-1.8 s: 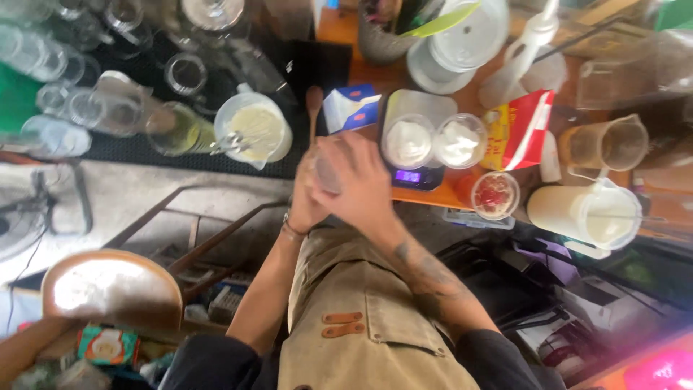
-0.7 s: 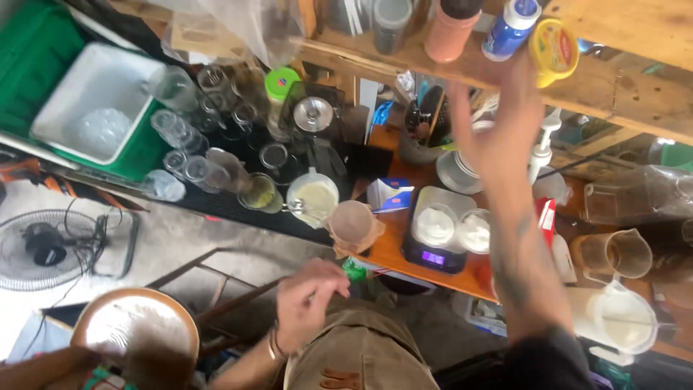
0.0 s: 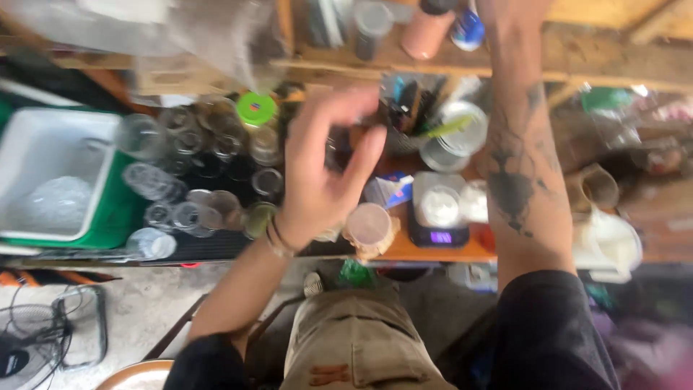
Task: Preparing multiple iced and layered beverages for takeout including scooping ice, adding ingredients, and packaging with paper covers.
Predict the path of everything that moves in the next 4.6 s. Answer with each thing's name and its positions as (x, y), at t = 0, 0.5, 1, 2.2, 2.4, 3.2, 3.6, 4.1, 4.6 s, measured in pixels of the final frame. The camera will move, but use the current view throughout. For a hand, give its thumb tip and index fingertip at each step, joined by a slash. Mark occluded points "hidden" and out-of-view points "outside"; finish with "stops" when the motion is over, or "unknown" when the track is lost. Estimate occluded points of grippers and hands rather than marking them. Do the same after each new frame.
steel powder shaker: hidden (533, 187) (534, 196) (475, 197) (471, 196) (473, 190) (474, 184) (458, 96) hidden
left hand: (380, 133)/(366, 104) (542, 153)/(525, 151) (519, 196)/(514, 187) (452, 206)/(454, 172) (452, 211)/(455, 172) (452, 207)/(447, 166) (450, 186)/(442, 149) (462, 103)/(430, 46) (295, 219)/(278, 193)
right hand: (477, 1)/outside (487, 194)/(529, 154) (503, 208)/(519, 177) (467, 212)/(463, 177) (462, 212)/(460, 177) (466, 207)/(465, 173) (466, 204)/(466, 166) (419, 107)/(449, 71) unknown

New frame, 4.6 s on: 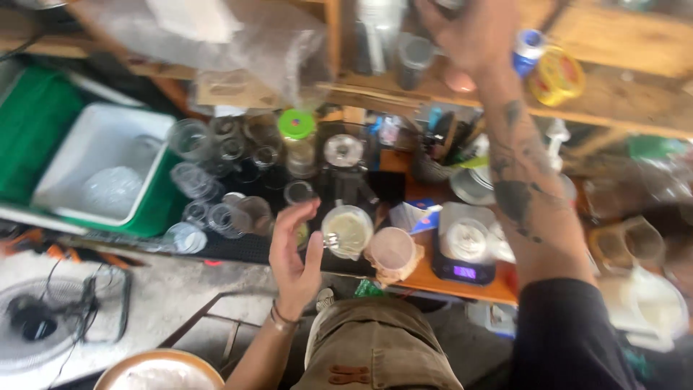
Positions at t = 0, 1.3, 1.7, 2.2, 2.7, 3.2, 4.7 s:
brown printed paper sheet: hidden (229, 126) (209, 220) (183, 239) (324, 227) (502, 234) (460, 229)
clear plastic dome lid: hidden hidden hidden hidden hidden outside (477, 232)
clear plastic bag of lids: (222, 43) (170, 48) (195, 52) (210, 56) hidden hidden hidden
left hand: (321, 233)/(310, 206) (218, 162)/(208, 161) (207, 248)/(196, 254) (203, 248)/(178, 240) (343, 257)/(325, 242) (485, 256)/(493, 258) (439, 250)/(440, 255)

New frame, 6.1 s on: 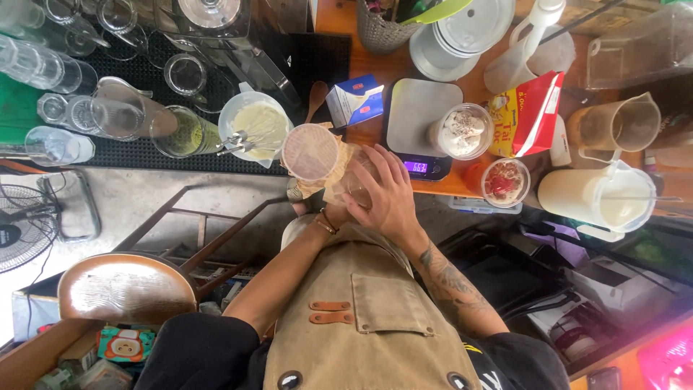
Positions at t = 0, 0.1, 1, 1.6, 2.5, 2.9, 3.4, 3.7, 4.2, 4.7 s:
brown printed paper sheet: (349, 179) (351, 180) (357, 172) (358, 176) stops
left hand: (370, 193)/(377, 167) (372, 191)/(378, 163) (346, 170)/(363, 156) (353, 172)/(367, 156) (348, 199)/(351, 174) (347, 184)/(349, 174) (345, 180)/(352, 177) (347, 190)/(354, 191) (353, 195)/(354, 195) (338, 184)/(344, 172)

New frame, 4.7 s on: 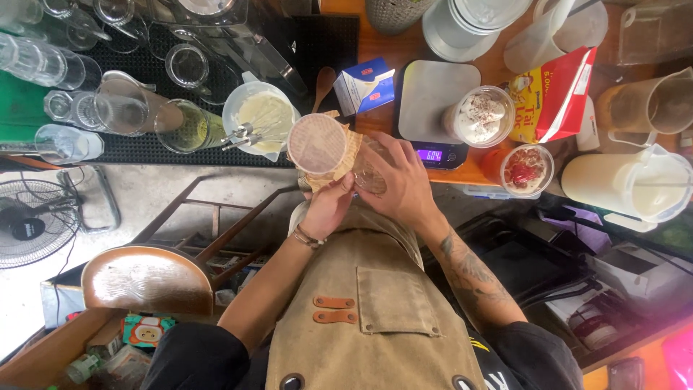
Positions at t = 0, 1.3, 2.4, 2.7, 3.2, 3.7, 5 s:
plastic cup of cream-topped drink: (374, 169) (379, 166) (379, 136) stops
brown printed paper sheet: (372, 167) (379, 164) (379, 135) stops
clear plastic dome lid: (374, 170) (379, 165) (379, 135) stops
left hand: (348, 174)/(353, 162) (353, 186)/(355, 185) (330, 266)/(334, 245) outside outside outside outside
right hand: (362, 189)/(363, 145) (360, 187)/(388, 133) (361, 180)/(410, 132) (382, 191)/(425, 162) (138, 71)/(99, 45) outside outside

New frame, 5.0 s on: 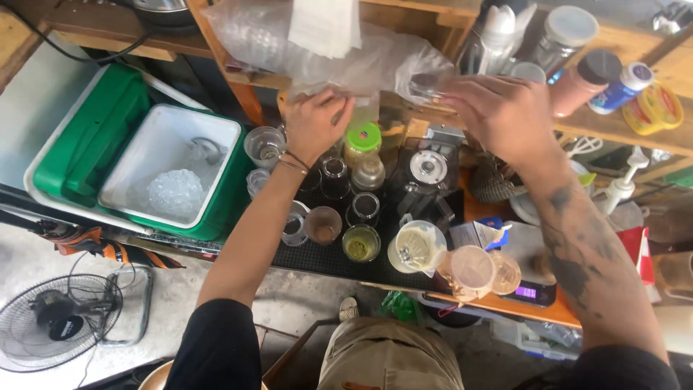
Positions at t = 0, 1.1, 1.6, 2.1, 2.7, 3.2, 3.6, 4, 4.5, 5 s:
brown printed paper sheet: hidden hidden (667, 215) (633, 262) (624, 240) (605, 236) (605, 235) (637, 255) (606, 259) (616, 254)
clear plastic dome lid: (435, 87) outside outside outside outside outside outside outside (667, 278) (627, 264)
right hand: (446, 101)/(450, 91) outside outside outside outside outside outside/(691, 300) outside/(690, 305) (653, 285)/(675, 257) (605, 274)/(633, 240)

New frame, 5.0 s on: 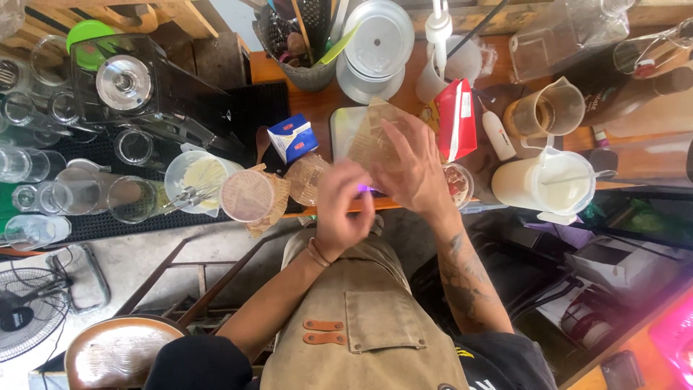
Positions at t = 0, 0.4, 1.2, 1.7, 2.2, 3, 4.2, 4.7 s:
brown printed paper sheet: (381, 141) (383, 139) (383, 146) (327, 134) stops
clear plastic dome lid: (394, 148) (392, 150) (388, 147) (336, 132) stops
left hand: (374, 196)/(374, 183) (372, 141)/(374, 143) (368, 144)/(377, 141) (136, 188)/(106, 158) outside outside outside outside
right hand: (377, 168)/(386, 119) (374, 166)/(377, 124) (370, 161)/(361, 133) (322, 162)/(321, 123) outside outside outside outside

